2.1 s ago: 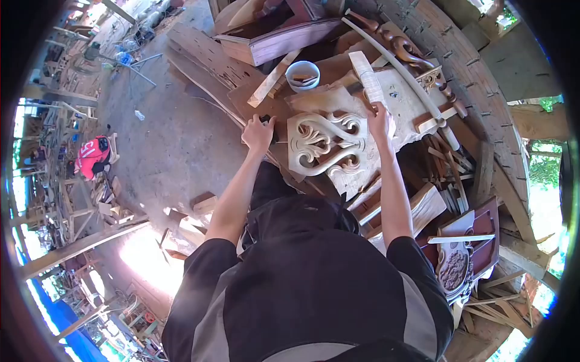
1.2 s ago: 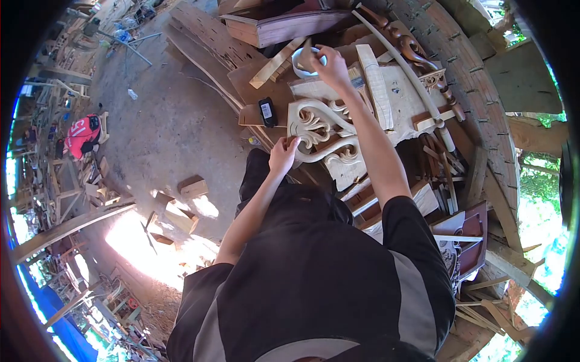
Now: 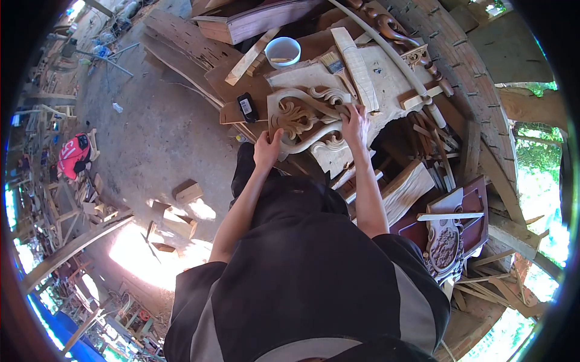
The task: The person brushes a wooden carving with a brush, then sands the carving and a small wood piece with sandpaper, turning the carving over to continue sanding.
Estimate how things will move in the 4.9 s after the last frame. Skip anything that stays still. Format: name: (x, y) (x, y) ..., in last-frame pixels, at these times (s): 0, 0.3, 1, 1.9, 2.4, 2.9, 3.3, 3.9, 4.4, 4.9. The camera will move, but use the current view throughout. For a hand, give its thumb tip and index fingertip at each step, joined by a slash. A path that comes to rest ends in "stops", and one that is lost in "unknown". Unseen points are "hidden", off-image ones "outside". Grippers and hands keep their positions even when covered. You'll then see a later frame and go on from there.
carved wooden scroll panel: (306, 119) (307, 119) (308, 119) (317, 118) stops
brown folded sandpaper: (344, 110) (349, 99) (347, 96) (345, 97) (344, 93) (353, 94) (341, 102) (342, 101) hidden hidden
left hand: (281, 129)/(274, 137) (281, 130)/(273, 136) (281, 130)/(277, 137) (318, 128)/(315, 96) unknown
right hand: (343, 116)/(345, 105) (350, 100)/(348, 94) (349, 96)/(345, 90) (351, 97)/(345, 92) (349, 95)/(342, 90) (356, 96)/(353, 92) (344, 102)/(341, 97) (349, 104)/(346, 100) (347, 105)/(343, 102) (344, 105)/(342, 101)

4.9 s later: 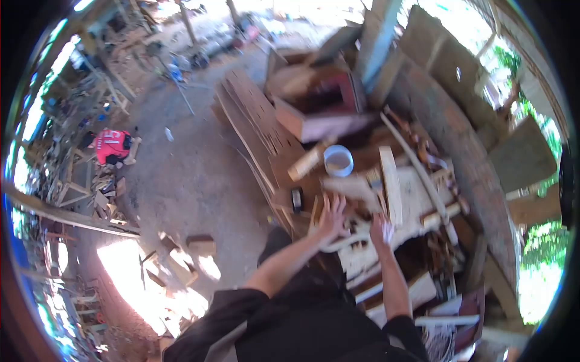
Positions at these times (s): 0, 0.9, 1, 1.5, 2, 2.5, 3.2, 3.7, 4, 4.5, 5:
carved wooden scroll panel: (349, 226) (346, 225) (347, 225) (345, 225) (347, 226) (346, 226) (351, 228) (350, 221) (356, 222) stops
brown folded sandpaper: hidden (377, 214) (379, 213) (371, 215) (377, 222) (385, 232) (369, 247) (374, 199) (370, 190) (343, 215) (342, 217)
left hand: (346, 235)/(352, 205) (349, 232)/(358, 203) (349, 232)/(357, 203) (349, 231)/(358, 202) (349, 231)/(358, 203) (348, 232)/(358, 202) (351, 223)/(350, 202) (352, 246)/(337, 224) (359, 261)/(356, 251) (333, 212)/(322, 206) (334, 212)/(320, 207)
right hand: (375, 218)/(374, 214) (376, 212)/(378, 210) (378, 215)/(382, 213) (371, 213)/(375, 214) (379, 215)/(382, 218) (391, 227)/(389, 229) (382, 239)/(376, 241) (376, 188)/(378, 191) (367, 187)/(372, 187) (340, 215)/(344, 214) (339, 215)/(345, 212)

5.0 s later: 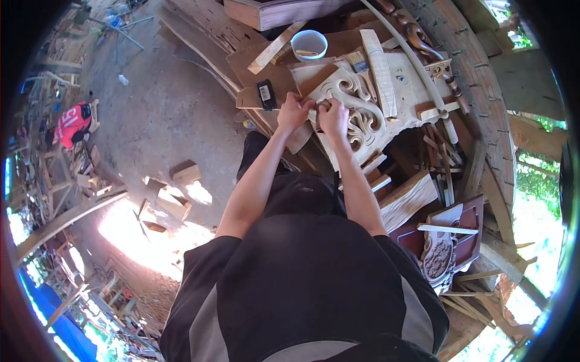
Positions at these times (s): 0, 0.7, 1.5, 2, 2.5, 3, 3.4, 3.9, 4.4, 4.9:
brown folded sandpaper: (324, 107) (325, 112) (324, 119) (324, 124) (332, 122) (331, 119) (323, 105) (321, 118) (321, 142) (324, 148)
left hand: (313, 102)/(297, 99) (313, 104)/(299, 100) (316, 117)/(315, 113) (309, 119)/(304, 118) (330, 136)/(334, 120) (317, 114)/(314, 101) (332, 129)/(334, 102) (327, 132)/(323, 114) (318, 121)/(314, 117) (305, 130)/(310, 130)
right hand: (321, 104)/(326, 101) (321, 107)/(326, 98) (346, 108)/(342, 109) (327, 125)/(335, 123) (338, 128)/(340, 112) (341, 121)/(345, 121) (346, 119)/(331, 117) (334, 121)/(325, 124) (325, 136)/(325, 129) (341, 145)/(338, 129)

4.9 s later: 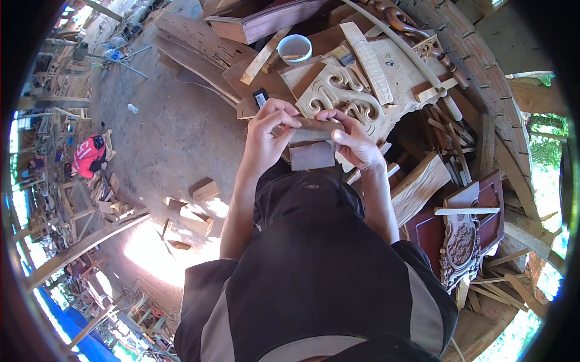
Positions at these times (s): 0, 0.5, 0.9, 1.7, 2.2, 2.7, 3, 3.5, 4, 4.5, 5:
brown folded sandpaper: (313, 139) (318, 134) (315, 133) (322, 137) (319, 138) (322, 132) (324, 134) (309, 134) (314, 146) (329, 138) (320, 99)
left hand: (292, 126)/(295, 124) (311, 144)/(297, 111) (302, 139)/(297, 125) (309, 131)/(304, 112) (306, 127)/(302, 115) (311, 138)/(309, 120) (311, 140)/(310, 139) (297, 123)/(293, 127) (302, 139)/(299, 137) (312, 132)/(316, 120) (310, 106)/(297, 99)
right hand: (327, 133)/(323, 119) (324, 120)/(323, 108) (322, 130)/(316, 116) (333, 117)/(328, 123) (320, 130)/(317, 123) (319, 133)/(324, 116) (323, 131)/(324, 111) (316, 144)/(307, 126) (321, 144)/(314, 143) (325, 132)/(320, 134) (317, 104)/(325, 99)

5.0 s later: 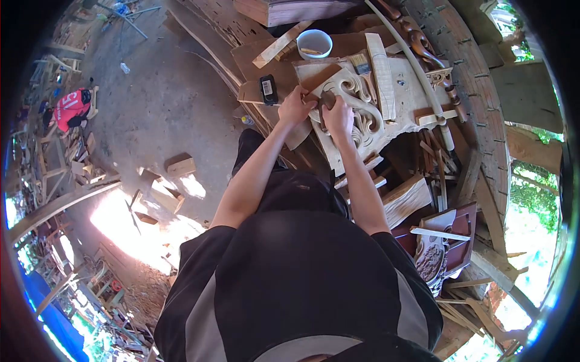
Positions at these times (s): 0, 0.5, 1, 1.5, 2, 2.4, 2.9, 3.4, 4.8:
brown folded sandpaper: (328, 100) (326, 102) (329, 101) (347, 103) (329, 102) stops
right hand: (325, 104)/(333, 102) (322, 108)/(330, 99) (323, 105)/(334, 96) (340, 102)/(346, 101) (321, 107)/(336, 96) (320, 109)/(331, 96) (327, 109)/(336, 104) (325, 105)/(337, 99) (322, 108)/(331, 100)

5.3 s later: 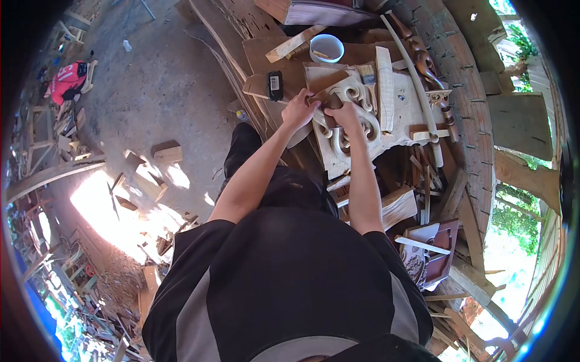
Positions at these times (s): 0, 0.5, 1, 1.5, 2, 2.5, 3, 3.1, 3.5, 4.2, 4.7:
brown folded sandpaper: (333, 105) (332, 105) (330, 103) (332, 104) (333, 104) (335, 105) (332, 105) (331, 104) (331, 105) (349, 110) (331, 104)
right hand: (326, 111)/(337, 108) (325, 111)/(336, 108) (324, 111)/(335, 104) (326, 109)/(336, 104) (324, 107)/(335, 109) (324, 110)/(331, 114) (323, 109)/(334, 107) (324, 109)/(335, 107) (323, 109)/(332, 110) (339, 116)/(349, 116) (323, 107)/(336, 109)

